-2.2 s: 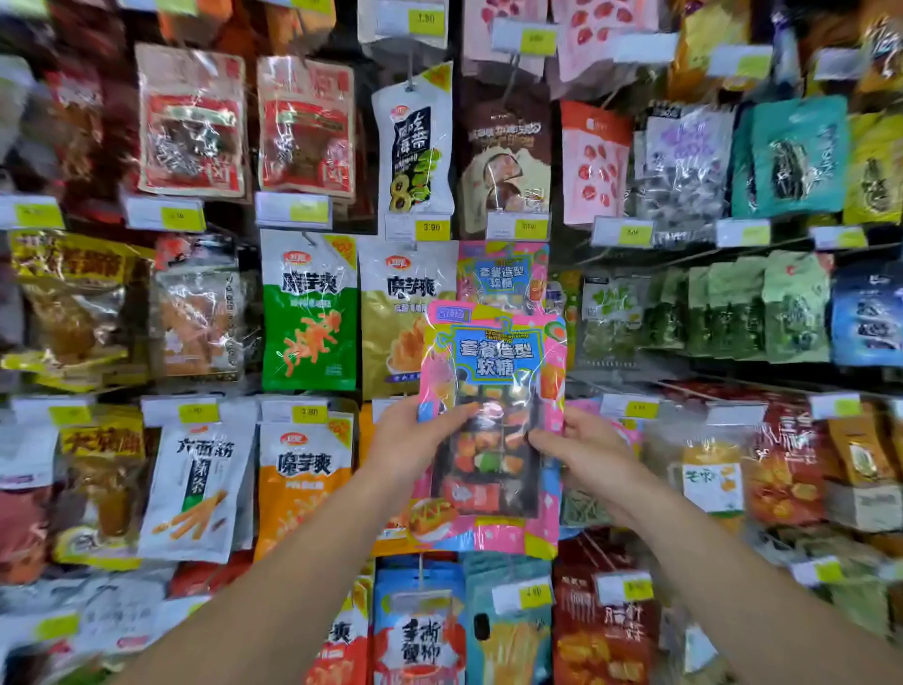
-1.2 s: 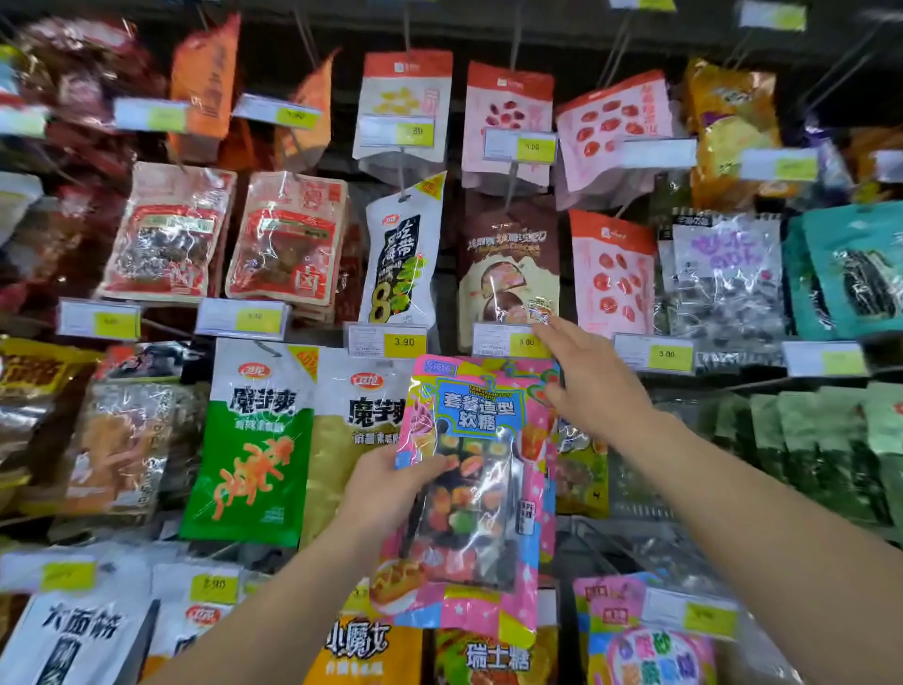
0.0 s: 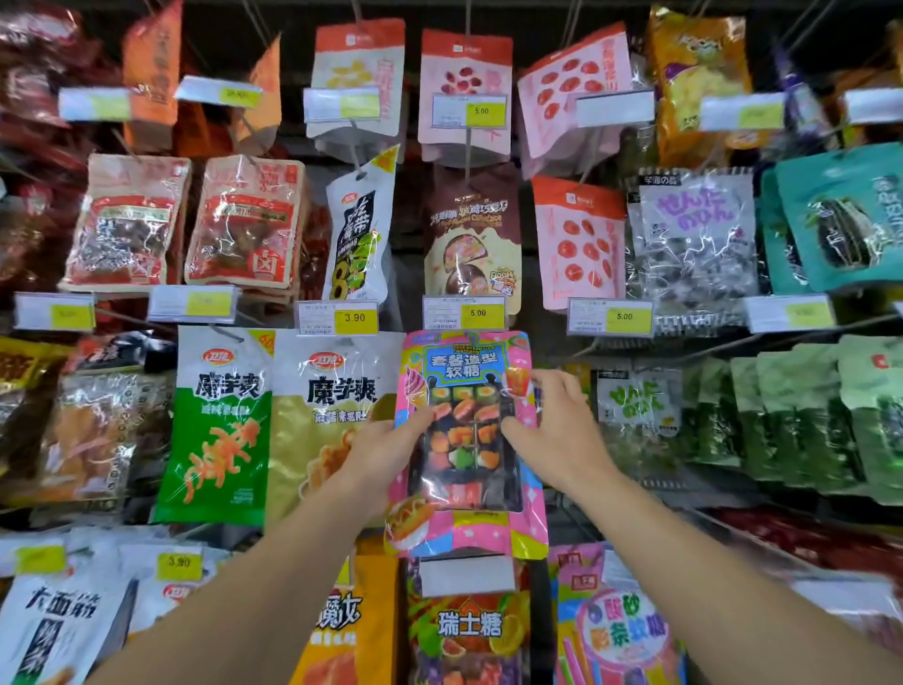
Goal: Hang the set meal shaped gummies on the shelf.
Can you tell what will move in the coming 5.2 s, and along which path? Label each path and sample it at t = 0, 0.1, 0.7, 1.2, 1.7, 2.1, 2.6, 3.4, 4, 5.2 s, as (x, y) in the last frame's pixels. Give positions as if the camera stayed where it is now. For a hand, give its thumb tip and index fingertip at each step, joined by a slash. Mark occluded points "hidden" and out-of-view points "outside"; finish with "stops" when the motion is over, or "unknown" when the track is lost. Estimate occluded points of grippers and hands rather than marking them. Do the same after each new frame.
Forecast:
pink set meal gummy packet: (467, 443) (465, 443) (472, 434) (483, 422) (509, 420) stops
left hand: (434, 411)/(432, 437) (432, 411)/(432, 435) (429, 464)/(422, 426) (415, 515)/(404, 475) outside outside unknown
right hand: (505, 419)/(524, 373) (496, 446)/(524, 388) (493, 462)/(511, 433) (471, 510)/(497, 460) outside outside unknown

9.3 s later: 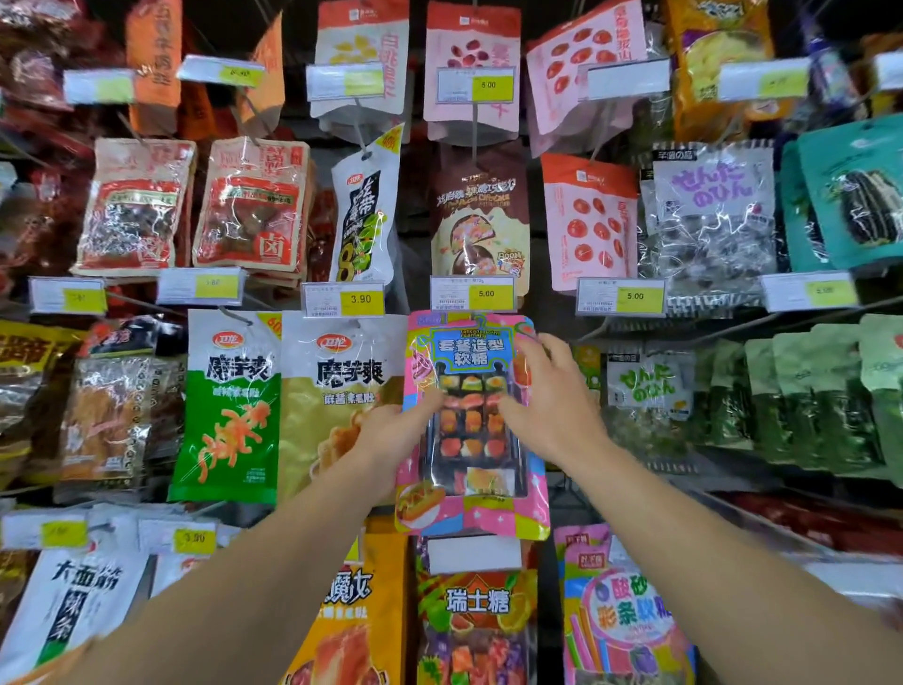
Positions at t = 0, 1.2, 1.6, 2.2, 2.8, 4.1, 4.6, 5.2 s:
pink set meal gummy packet: (473, 427) (472, 410) (484, 379) stops
left hand: (444, 384)/(433, 417) (424, 476)/(401, 442) (317, 639)/(321, 578) outside unknown
right hand: (503, 394)/(514, 338) (473, 478)/(495, 427) (347, 666)/(383, 585) outside unknown

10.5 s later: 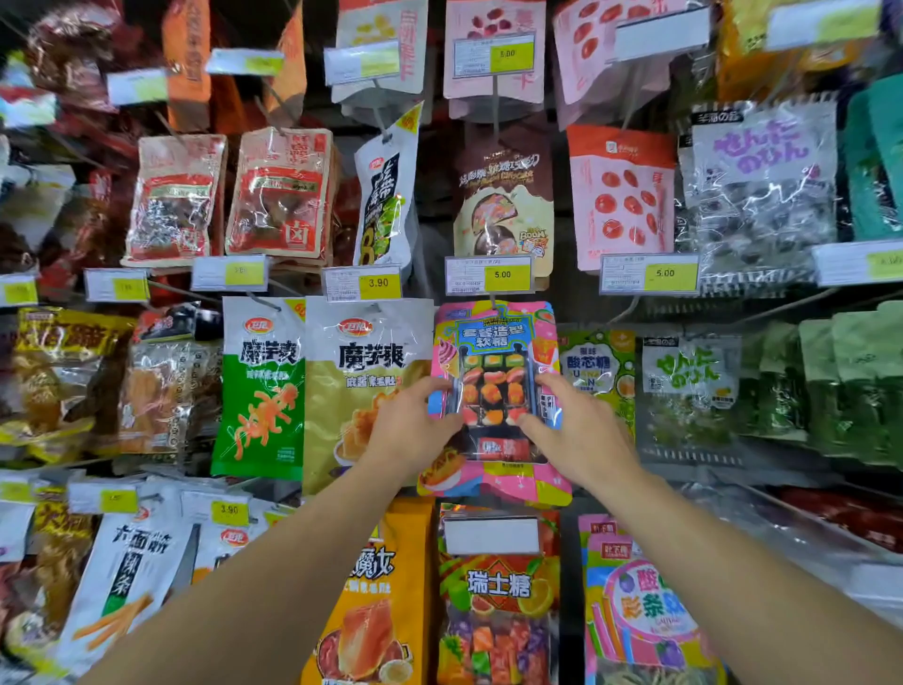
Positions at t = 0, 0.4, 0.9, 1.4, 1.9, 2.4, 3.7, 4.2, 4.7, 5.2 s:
pink set meal gummy packet: (495, 403) (481, 394) (443, 385) stops
left hand: (460, 411)/(452, 380) (451, 445)/(436, 400) (338, 614)/(347, 558) outside outside unknown
right hand: (515, 409)/(537, 371) (507, 440)/(539, 391) (362, 640)/(422, 567) outside unknown

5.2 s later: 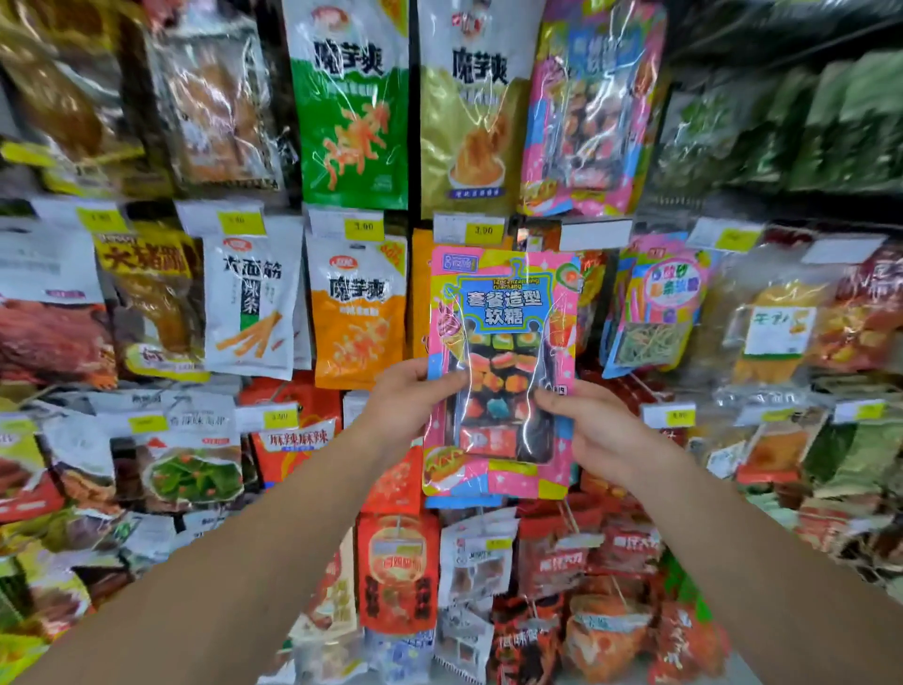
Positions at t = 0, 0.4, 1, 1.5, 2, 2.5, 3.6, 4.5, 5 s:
pink set meal gummy packet: (501, 374) (571, 228) (606, 156) (604, 134) (633, 115) (639, 102) (636, 110) (627, 106) (606, 103)
left hand: (469, 376)/(467, 385) (532, 228)/(535, 236) (580, 144)/(572, 159) (573, 117)/(574, 127) (603, 84)/(601, 103) (602, 74)/(601, 95) (594, 125)/(570, 145) (579, 171)/(553, 131) (561, 246)/(543, 213)
right hand: (528, 402)/(524, 394) (594, 251)/(600, 257) (667, 108)/(669, 79) (658, 34)/outside (665, 18)/outside (663, 12)/outside (642, 157)/(675, 92) (629, 183)/(648, 130) (604, 262)/(615, 214)

